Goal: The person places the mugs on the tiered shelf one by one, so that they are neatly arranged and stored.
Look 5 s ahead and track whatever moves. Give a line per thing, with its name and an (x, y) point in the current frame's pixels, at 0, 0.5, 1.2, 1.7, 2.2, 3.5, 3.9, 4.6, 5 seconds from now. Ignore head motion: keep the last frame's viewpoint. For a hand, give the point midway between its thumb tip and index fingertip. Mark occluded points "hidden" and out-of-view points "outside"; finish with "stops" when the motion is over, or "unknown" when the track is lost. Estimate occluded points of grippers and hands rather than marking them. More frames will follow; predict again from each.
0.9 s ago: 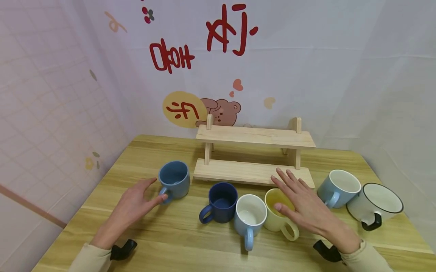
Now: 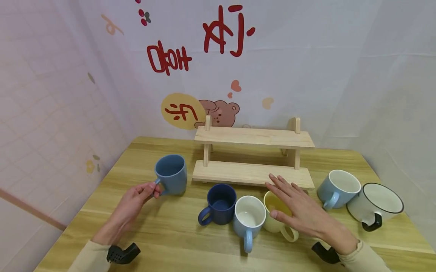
slate blue mug: (172, 175) (193, 148) (219, 120) (222, 118) stops
yellow mug: (274, 212) (274, 212) (274, 212) (274, 212) (274, 212) (274, 212) (274, 212) (279, 209) (279, 198)
left hand: (157, 188) (181, 165) (215, 135) (222, 129) (225, 129) (200, 173) stops

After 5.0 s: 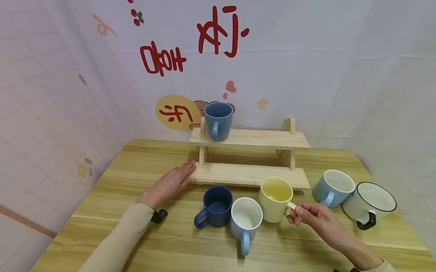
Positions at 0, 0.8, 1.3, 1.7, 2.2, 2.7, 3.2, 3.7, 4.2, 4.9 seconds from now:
yellow mug: (276, 199) (273, 156) (264, 136) (255, 126) (247, 123) stops
right hand: (298, 218) (291, 177) (273, 154) (259, 140) (249, 132) (245, 130) (244, 132) (264, 153) (272, 186) (274, 226)

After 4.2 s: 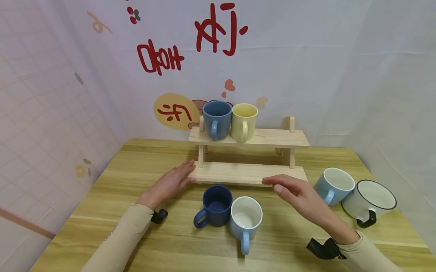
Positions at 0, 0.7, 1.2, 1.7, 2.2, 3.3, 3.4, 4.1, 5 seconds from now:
light blue mug with white interior: (246, 219) (246, 219) (246, 219) (245, 219) (250, 213) (274, 151) (278, 143) (276, 122) (273, 124)
right hand: (271, 186) (274, 227) (260, 246) (250, 249) (268, 233) unknown

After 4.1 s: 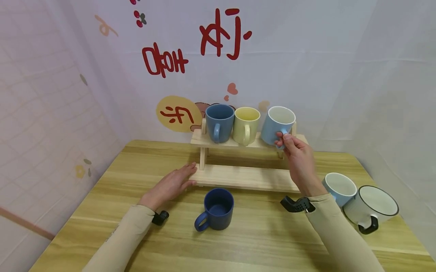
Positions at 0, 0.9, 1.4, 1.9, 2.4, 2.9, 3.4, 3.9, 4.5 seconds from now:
left hand: (195, 177) (196, 176) (196, 176) (196, 176) (194, 176) (191, 180) (194, 198) (203, 221) (203, 218)
right hand: (282, 138) (276, 137) (290, 143) (283, 171) (273, 190) (272, 194) stops

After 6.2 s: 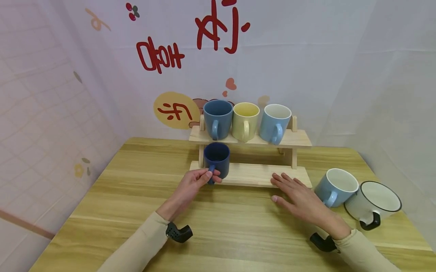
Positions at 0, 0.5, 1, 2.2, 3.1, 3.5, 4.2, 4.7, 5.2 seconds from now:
light blue mug with white interior: (337, 187) (337, 187) (337, 187) (337, 187) (337, 187) (336, 188) (336, 184) (328, 172) (287, 168)
left hand: (215, 175) (208, 175) (198, 177) (198, 178) (195, 175) stops
right hand: (273, 190) (273, 191) (274, 191) (317, 191) (336, 205) (330, 199) (332, 197) (325, 192) (288, 188)

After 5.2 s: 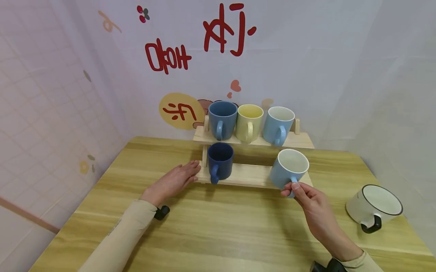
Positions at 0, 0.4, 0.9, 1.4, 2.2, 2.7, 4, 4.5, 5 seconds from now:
light blue mug with white interior: (290, 168) (266, 168) (253, 165) (248, 163) stops
right hand: (291, 189) (268, 185) (251, 180) (245, 178) (246, 179) (270, 184) (389, 207) (399, 224) unknown

